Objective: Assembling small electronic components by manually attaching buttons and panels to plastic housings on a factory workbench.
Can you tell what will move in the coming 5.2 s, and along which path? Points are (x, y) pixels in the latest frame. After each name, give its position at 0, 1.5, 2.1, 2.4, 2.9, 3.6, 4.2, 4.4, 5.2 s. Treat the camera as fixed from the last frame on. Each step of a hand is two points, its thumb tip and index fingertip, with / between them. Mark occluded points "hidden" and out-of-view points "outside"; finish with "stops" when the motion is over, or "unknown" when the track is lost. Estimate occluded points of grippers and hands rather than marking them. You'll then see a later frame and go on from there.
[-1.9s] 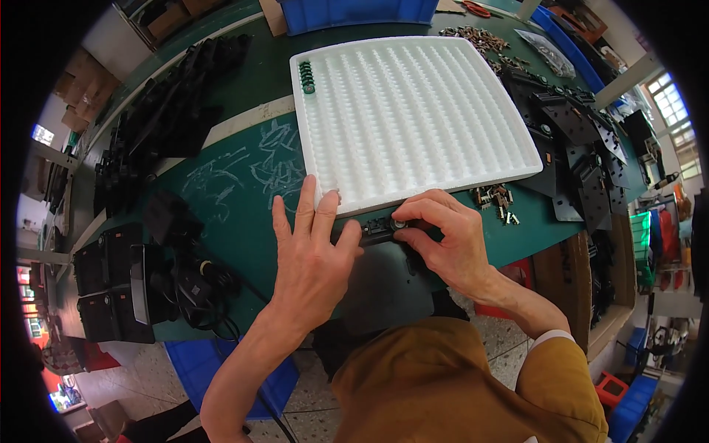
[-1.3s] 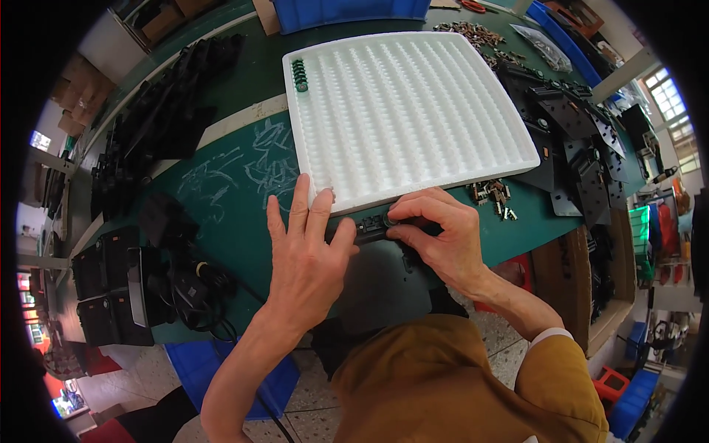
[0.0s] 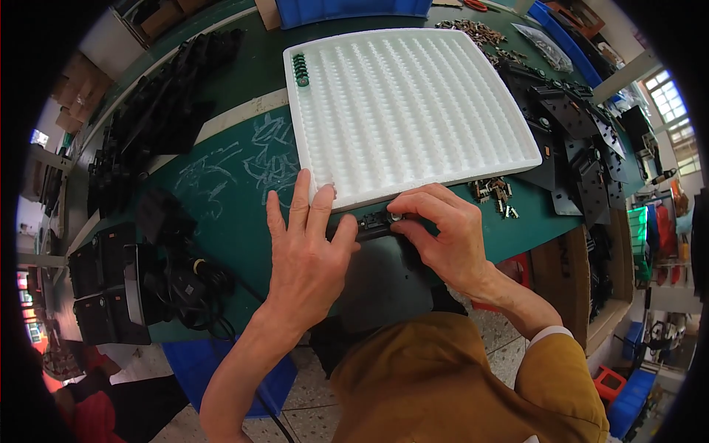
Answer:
small copper-colored metal insert: hidden hidden (472, 188) (464, 212) (423, 252) (417, 257) stops
right hand: (402, 224)/(395, 206) (481, 204)/(476, 194) (469, 202)/(477, 193) (463, 221)/(469, 214) (432, 254)/(429, 244) (421, 271)/(418, 258) (415, 273)/(415, 255) (419, 275)/(416, 257) (423, 268)/(413, 249)

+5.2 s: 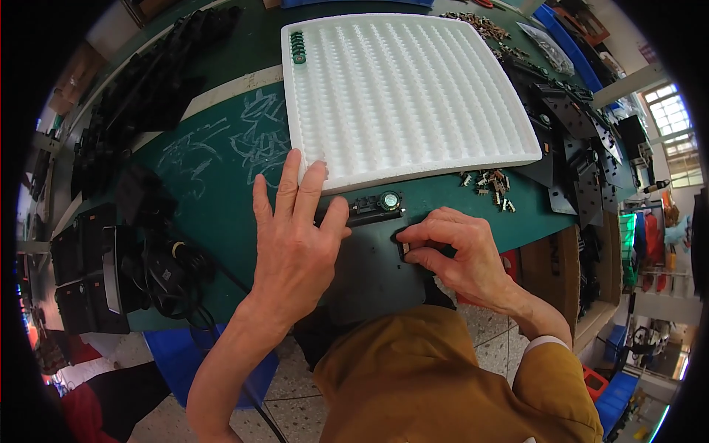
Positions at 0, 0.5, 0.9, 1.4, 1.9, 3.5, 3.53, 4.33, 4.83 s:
black plastic housing plate: (371, 261) (372, 261) (373, 263) (367, 256) (381, 250) (367, 266) (367, 266) (355, 276) (95, 280)
round green bubble level: (390, 200) (390, 200) (390, 200) (390, 200) (390, 200) (390, 200) (390, 200) (364, 208) (65, 216)
small copper-colored metal insert: (405, 249) (402, 253) (404, 255) (402, 251) (402, 251) (402, 251) (402, 251) (392, 262) (99, 223)
right hand: (413, 258)/(403, 238) (412, 261)/(404, 245) (413, 261)/(406, 245) (423, 243)/(415, 212) (431, 243)/(425, 231) (431, 222)/(430, 175) (430, 223)/(429, 176) (438, 221)/(432, 194) (449, 208)/(443, 193)

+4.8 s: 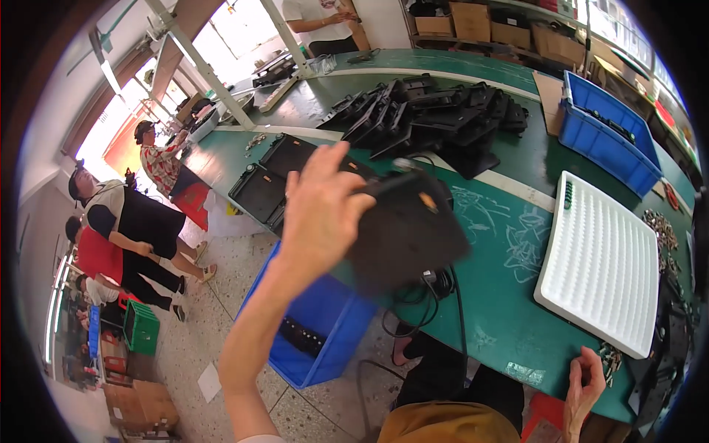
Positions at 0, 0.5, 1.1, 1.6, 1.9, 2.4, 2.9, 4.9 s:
black plastic housing plate: (408, 230) (280, 164) (289, 157) (297, 157) stops
round green bubble level: (403, 165) (312, 144) (268, 137) (280, 140) (280, 140) hidden hidden hidden
small copper-colored metal insert: (428, 202) (338, 161) (292, 143) (299, 147) (299, 147) hidden hidden hidden
left hand: (363, 202)/(354, 189) (248, 159)/(241, 159) (263, 156)/(255, 155) (271, 158)/(263, 155) (271, 160)/(263, 156) (324, 154)/(326, 132) (528, 322)/(552, 298) (525, 313)/(552, 295)
right hand: (577, 364)/(582, 351) (581, 369)/(585, 358) (582, 375)/(585, 367) (583, 375)/(585, 367) (582, 375)/(584, 367) (571, 364)/(574, 356) (593, 263)/(591, 251) (589, 367)/(583, 373)

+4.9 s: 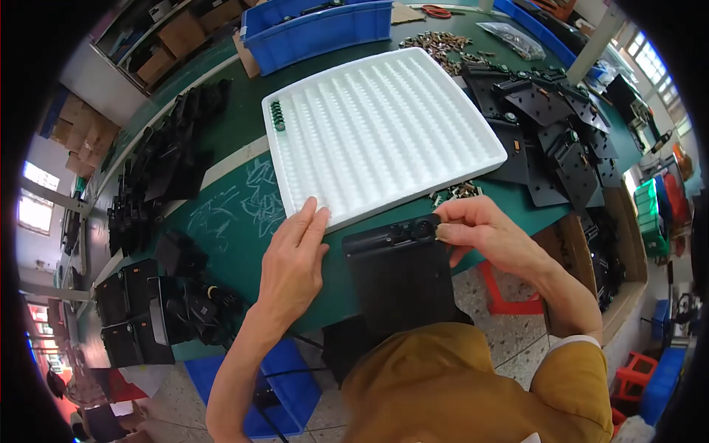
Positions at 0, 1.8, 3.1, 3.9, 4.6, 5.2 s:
black plastic housing plate: (401, 275) (379, 276) (377, 281) stops
round green bubble level: (280, 127) hidden (388, 234) (381, 231) stops
left hand: (320, 249)/(324, 213) (346, 265)/(334, 248) stops
right hand: (435, 232)/(435, 242) (283, 122)/(281, 122) (397, 246)/(391, 223) (388, 243)/(387, 224) (397, 235)/(380, 224) (392, 237)/(382, 223)

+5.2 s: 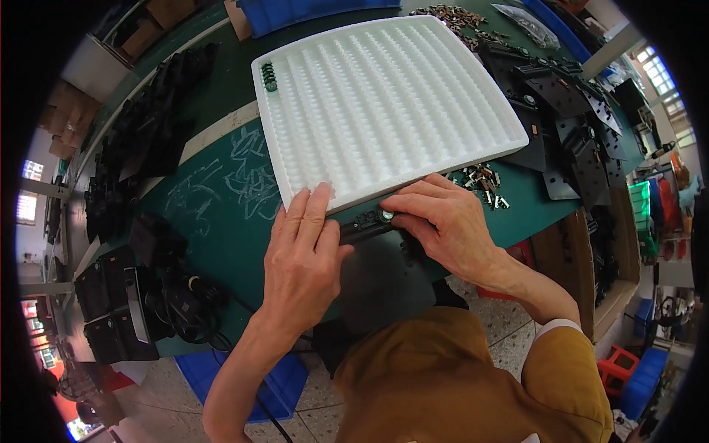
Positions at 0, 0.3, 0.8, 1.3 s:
right hand: (399, 219)/(390, 204) (435, 210)/(428, 195) (464, 198)/(456, 186) (449, 226)/(445, 214)

